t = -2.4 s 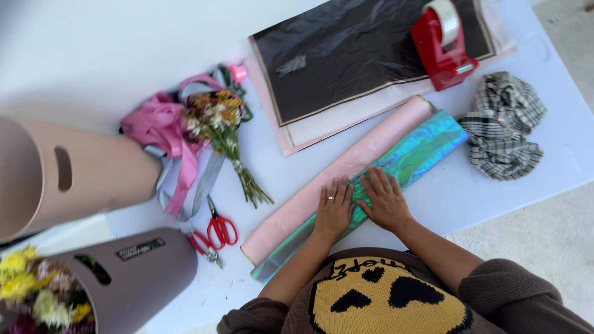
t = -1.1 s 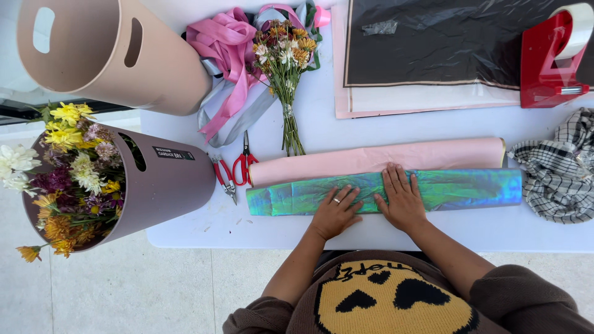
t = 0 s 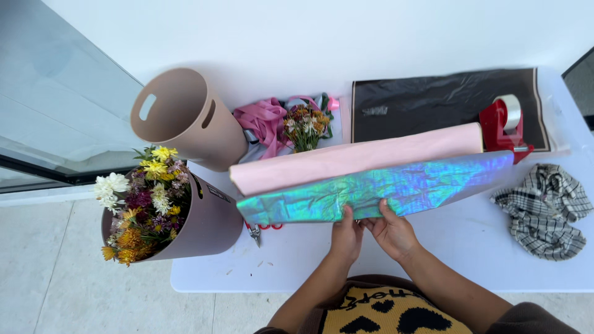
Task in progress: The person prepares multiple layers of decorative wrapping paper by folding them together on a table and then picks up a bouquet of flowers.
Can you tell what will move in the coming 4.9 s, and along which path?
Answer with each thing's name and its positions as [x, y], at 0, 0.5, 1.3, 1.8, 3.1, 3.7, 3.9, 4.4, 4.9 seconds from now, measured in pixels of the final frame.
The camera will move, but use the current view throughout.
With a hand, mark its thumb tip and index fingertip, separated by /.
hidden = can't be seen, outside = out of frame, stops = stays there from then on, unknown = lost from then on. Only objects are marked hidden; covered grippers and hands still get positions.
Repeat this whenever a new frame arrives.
layered pink and iridescent wrapping paper: [369, 178] [375, 153] [384, 149] [369, 165] [378, 198] [380, 201] [380, 200] [376, 199] [380, 213]
left hand: [351, 204]/[360, 206] [332, 183]/[358, 185] [330, 190]/[344, 194] [349, 197]/[349, 197] [365, 254]/[368, 250] [363, 239]/[362, 263] [365, 215]/[362, 218] [359, 159]/[367, 147] [368, 218]/[368, 219]
right hand: [385, 197]/[373, 197] [420, 179]/[384, 176] [412, 181]/[396, 182] [408, 187]/[396, 183] [374, 244]/[366, 222] [362, 246]/[363, 226] [362, 244]/[367, 219] [370, 244]/[366, 219] [367, 241]/[372, 222]

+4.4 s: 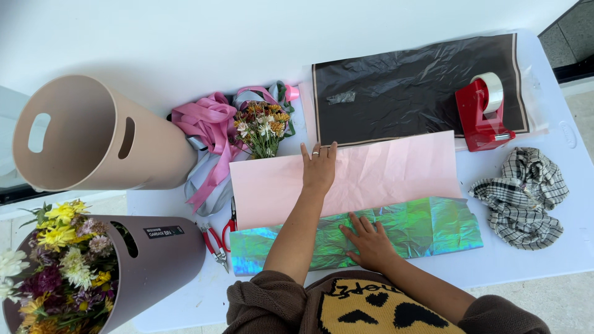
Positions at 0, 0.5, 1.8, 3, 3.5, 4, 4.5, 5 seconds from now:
layered pink and iridescent wrapping paper: [351, 204] [356, 217] [355, 229] [304, 176] [364, 145] [362, 147] [363, 178] [371, 197]
left hand: [327, 161]/[335, 146] [343, 228]/[344, 227] [356, 261]/[351, 249] [329, 224]/[301, 208] [346, 196]/[334, 184] [359, 191]/[338, 185] [328, 184]/[326, 178] [323, 193]/[328, 201]
right hand: [348, 253]/[342, 226] [345, 249]/[348, 225] [366, 262]/[363, 247] [372, 213]/[364, 209] [407, 172]/[400, 167] [397, 184]/[398, 177] [398, 182]/[397, 174] [412, 175]/[407, 178]

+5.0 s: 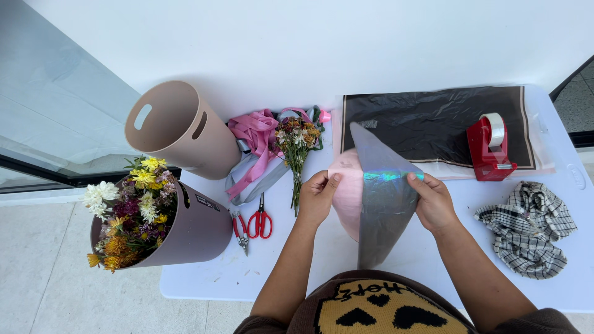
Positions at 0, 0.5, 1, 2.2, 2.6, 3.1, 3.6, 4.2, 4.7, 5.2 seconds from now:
layered pink and iridescent wrapping paper: [373, 186] [375, 169] [367, 171] [364, 221] [354, 216] stops
left hand: [335, 175]/[338, 183] [347, 168]/[341, 169] [341, 235]/[338, 229] [338, 250]/[336, 253] [333, 248]/[332, 251] [330, 243]/[330, 248] [358, 260]/[355, 237] [353, 259]/[350, 235] [345, 248]/[340, 225] [340, 203]/[329, 187]
right hand: [408, 173]/[404, 176] [409, 160]/[406, 161] [390, 234]/[390, 231] [386, 263]/[390, 275] [382, 250]/[389, 262] [381, 245]/[386, 256] [378, 243]/[385, 254] [357, 258]/[356, 238] [355, 257]/[352, 236] [355, 258]/[351, 236]

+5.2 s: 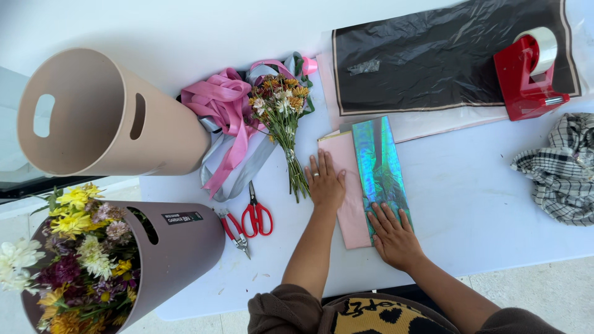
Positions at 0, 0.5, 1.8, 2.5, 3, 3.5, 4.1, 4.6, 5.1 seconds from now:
layered pink and iridescent wrapping paper: [364, 183] [355, 179] stops
left hand: [344, 173]/[327, 154] [374, 227]/[366, 202] [375, 226]/[365, 199] [367, 232]/[361, 205] [365, 241]/[356, 207] [364, 235]/[357, 207] [362, 227]/[356, 204] [356, 224]/[356, 210] [336, 209]/[319, 194]
right hand: [374, 236]/[367, 213] [371, 233]/[364, 212] [342, 169]/[338, 149] [369, 229]/[366, 206] [366, 239]/[366, 208] [366, 233]/[365, 206] [372, 229]/[367, 208] [365, 229]/[362, 220] [390, 210]/[400, 186]

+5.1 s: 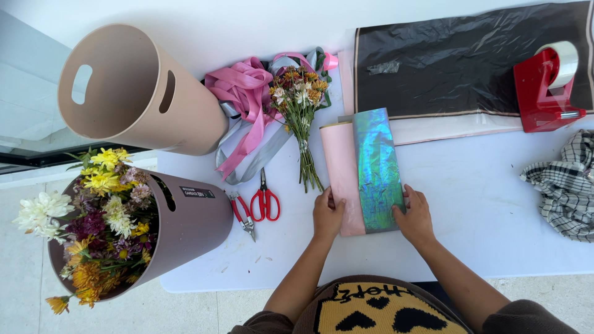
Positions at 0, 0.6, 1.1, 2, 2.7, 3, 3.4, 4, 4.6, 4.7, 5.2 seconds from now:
layered pink and iridescent wrapping paper: [363, 173] [366, 182] [367, 182] [368, 182] [369, 184] [369, 182] [369, 189] [368, 132] [370, 170] [364, 173] [367, 175]
left hand: [343, 203]/[329, 187] [337, 208]/[335, 189] [340, 185]/[338, 173] [340, 204]/[345, 201] [368, 216]/[363, 192] [368, 210]/[358, 185] [362, 206]/[358, 192] [366, 199]/[364, 201] [372, 247]/[373, 238] [373, 248]/[370, 238] [370, 226]/[364, 196]
right hand: [397, 209]/[409, 187] [388, 186]/[393, 169] [390, 178]/[386, 172] [404, 190]/[391, 188] [373, 217]/[375, 192] [375, 208]/[374, 183] [384, 205]/[379, 194] [391, 198]/[391, 199] [376, 233]/[375, 218] [376, 231]/[375, 205] [379, 220]/[377, 195]

